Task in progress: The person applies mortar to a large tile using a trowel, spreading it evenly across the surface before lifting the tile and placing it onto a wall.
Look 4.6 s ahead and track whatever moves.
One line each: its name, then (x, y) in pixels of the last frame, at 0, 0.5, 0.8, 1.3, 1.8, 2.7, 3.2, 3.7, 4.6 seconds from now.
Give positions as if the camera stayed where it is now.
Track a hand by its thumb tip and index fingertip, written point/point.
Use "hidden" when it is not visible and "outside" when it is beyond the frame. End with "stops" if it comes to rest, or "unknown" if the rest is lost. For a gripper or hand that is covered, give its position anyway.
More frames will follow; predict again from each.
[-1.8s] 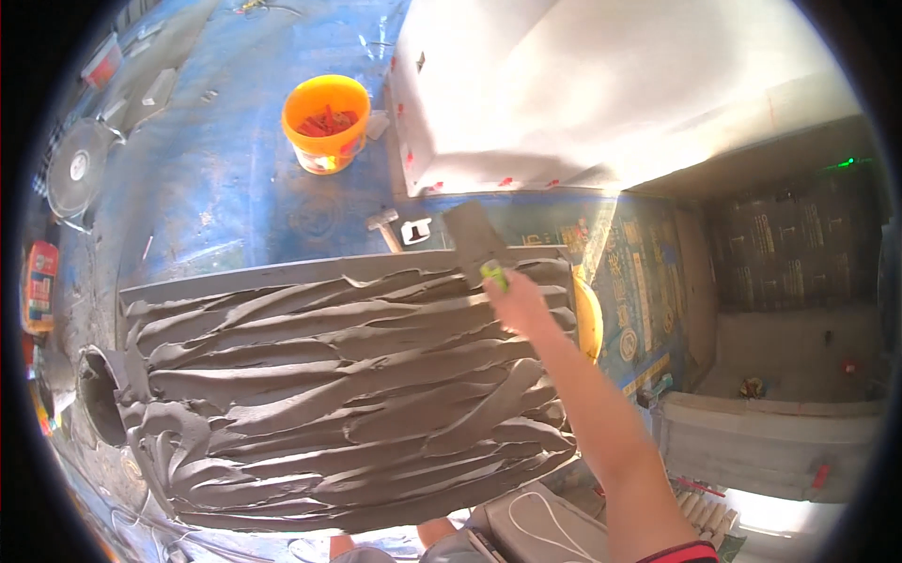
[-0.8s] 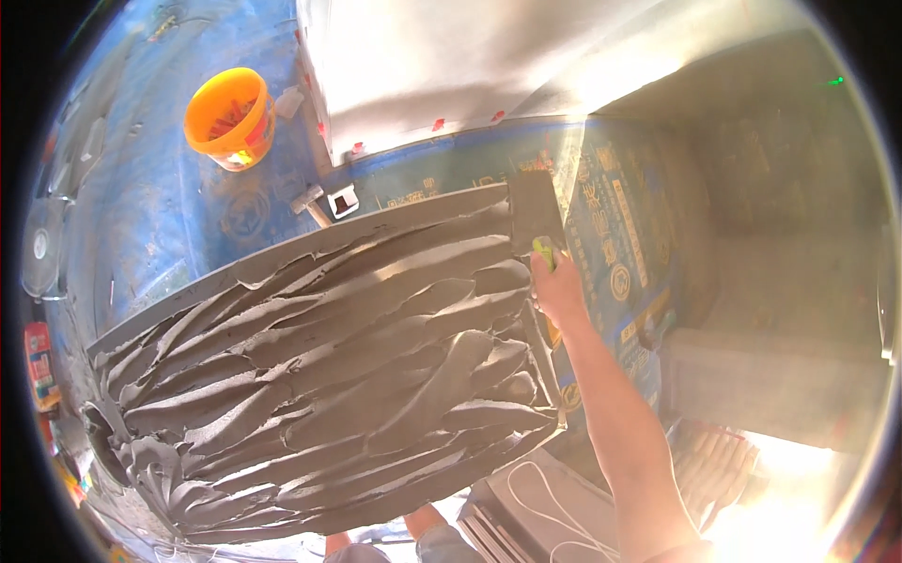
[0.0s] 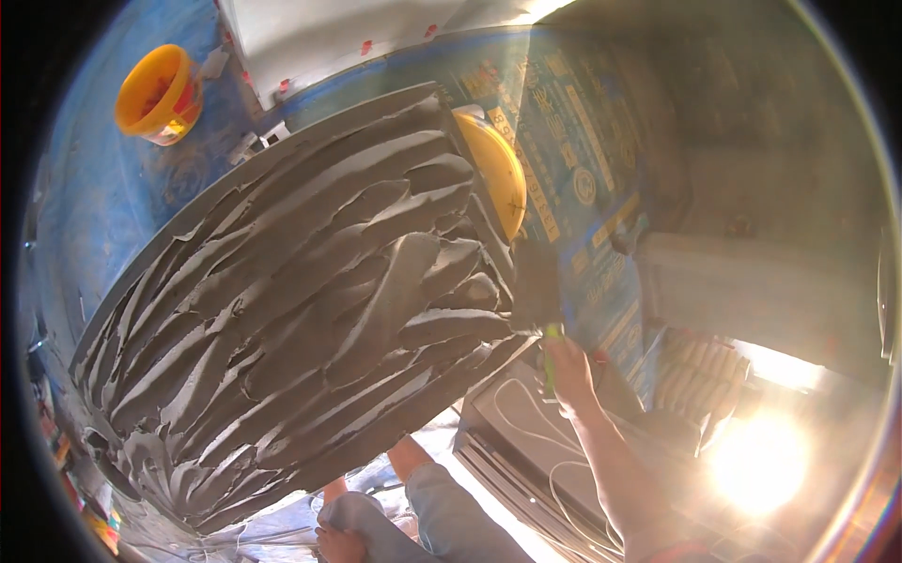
trowel with green handle: (540, 303) (533, 315) (570, 336) (526, 381) (450, 421) (404, 447) (506, 411) (489, 346) (282, 503)
left hand: (356, 525)/(331, 517) (343, 533)/(311, 519) (342, 530)/(309, 516) (333, 529)/(302, 511) (312, 530)/(284, 511) (319, 550)/(295, 534) (346, 553)/(319, 539) (349, 562)/(320, 554) outside
right hand: (545, 335)/(538, 345) (530, 340)/(524, 350) (563, 358)/(559, 364) (518, 422)/(519, 422) (469, 448)/(461, 462) (410, 476)/(409, 470) (491, 452)/(509, 442) (503, 386)/(511, 381) (313, 525)/(317, 514)

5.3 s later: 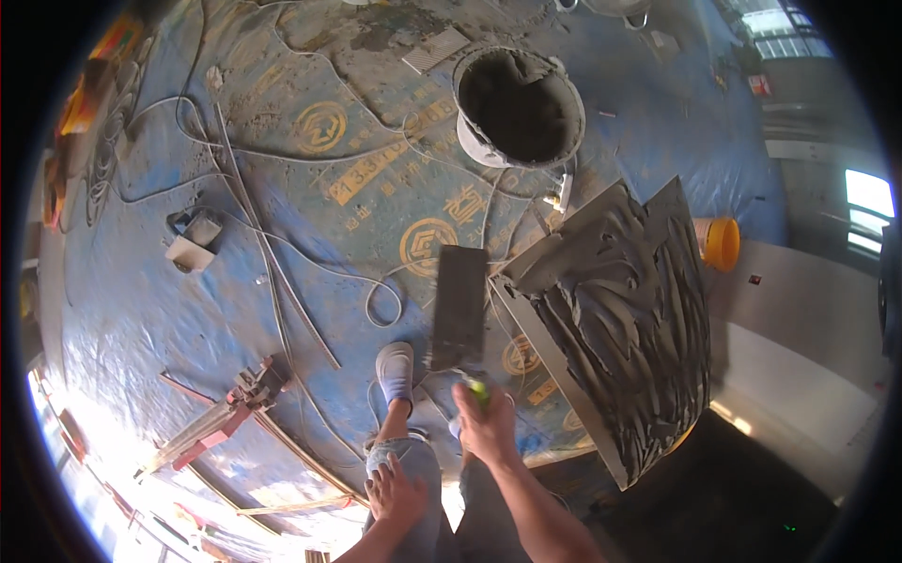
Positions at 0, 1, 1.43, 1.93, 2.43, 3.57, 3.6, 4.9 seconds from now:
trowel with green handle: (459, 327) (581, 285) (628, 172) (594, 271) (653, 157) (651, 232) (649, 239) (674, 245)
left hand: (418, 480)/(386, 454) (446, 450)/(405, 432) (453, 451)/(414, 437) (457, 455)/(419, 442) (452, 459)/(415, 447) (440, 452)/(406, 434) stops
right hand: (455, 387)/(464, 391) (631, 306)/(642, 303) (653, 187)/(662, 190) (651, 253)/(645, 255) (667, 168)/(666, 180) (701, 243)/(697, 248) (701, 247)/(697, 251) (726, 248)/(723, 251)

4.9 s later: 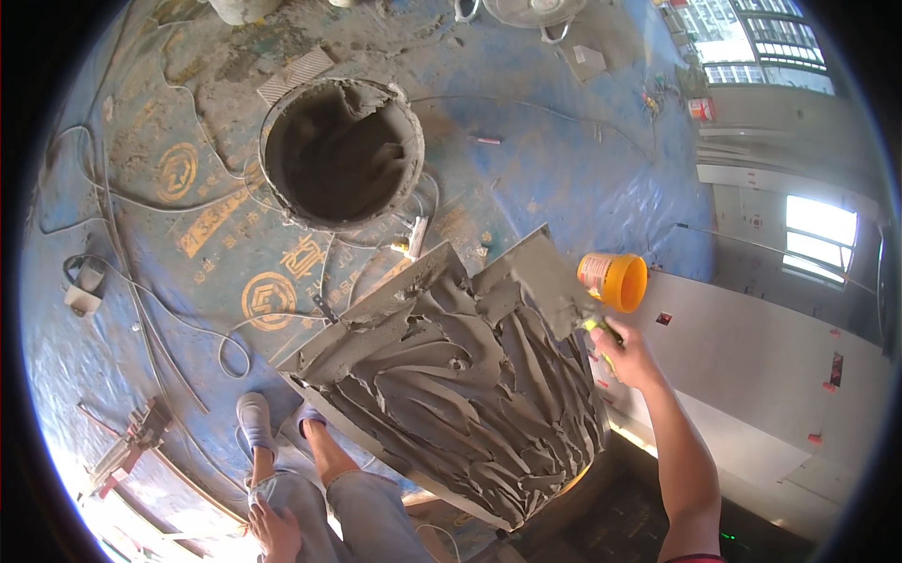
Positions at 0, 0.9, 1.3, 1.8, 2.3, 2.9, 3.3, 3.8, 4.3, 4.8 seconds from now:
trowel with green handle: (558, 291) (564, 275) (600, 373) (432, 214) (328, 178) stops
left hand: (285, 512)/(253, 493) (279, 513)/(249, 491) (270, 498)/(236, 477) (228, 480)/(206, 448) (190, 486)/(185, 468) (183, 457)/(179, 433) (419, 466)/(417, 427) (452, 364)/(451, 325) (363, 117)/(365, 109) (527, 178)/(527, 177)
right hand: (597, 327)/(596, 326) (580, 293)/(571, 302) (622, 370)/(611, 371) (543, 272)/(496, 269) (302, 503)/(296, 505) (332, 551)/(334, 553) (423, 539)/(415, 541) (421, 524)/(409, 524) (311, 488)/(289, 477) (288, 414)/(279, 397)

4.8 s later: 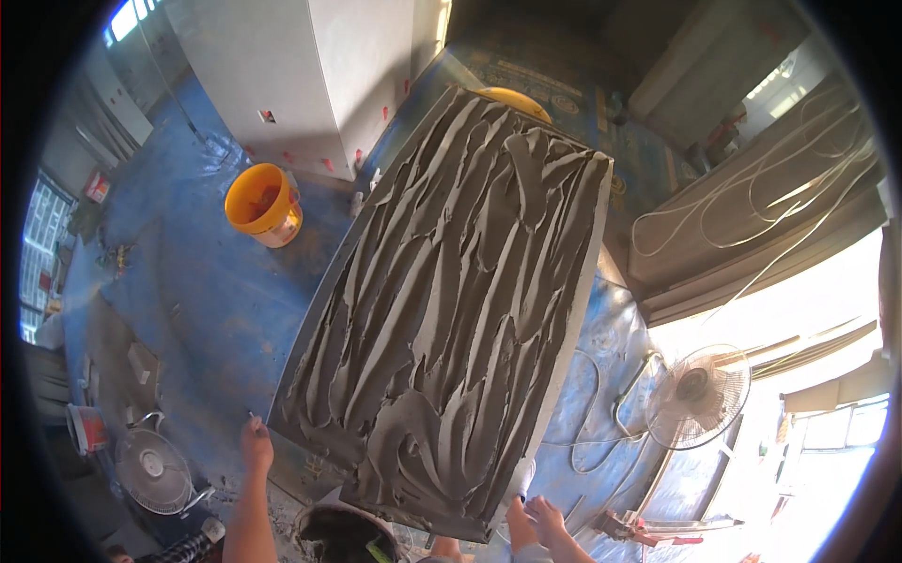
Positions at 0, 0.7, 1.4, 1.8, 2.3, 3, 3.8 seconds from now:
large notched tile with mortar: (458, 310) (446, 328) (460, 303) (464, 297) (462, 297) (668, 107) outside
left hand: (261, 426)/(260, 423) (274, 399)/(277, 408) (288, 433)/(291, 440) (286, 443)/(288, 449) (267, 445)/(273, 451) unknown
right hand: (538, 497)/(531, 499) (534, 481)/(515, 480) (557, 477)/(539, 479) (563, 477)/(544, 480) (579, 488)/(560, 501) unknown

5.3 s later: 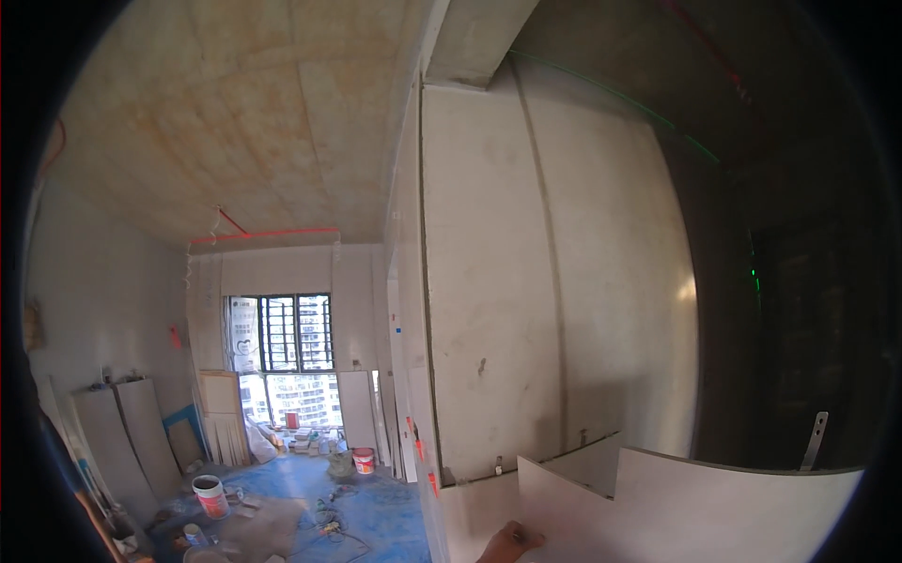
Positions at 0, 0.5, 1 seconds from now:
large notched tile with mortar: (676, 528) outside (691, 562)
left hand: (539, 538)/(522, 534) outside outside

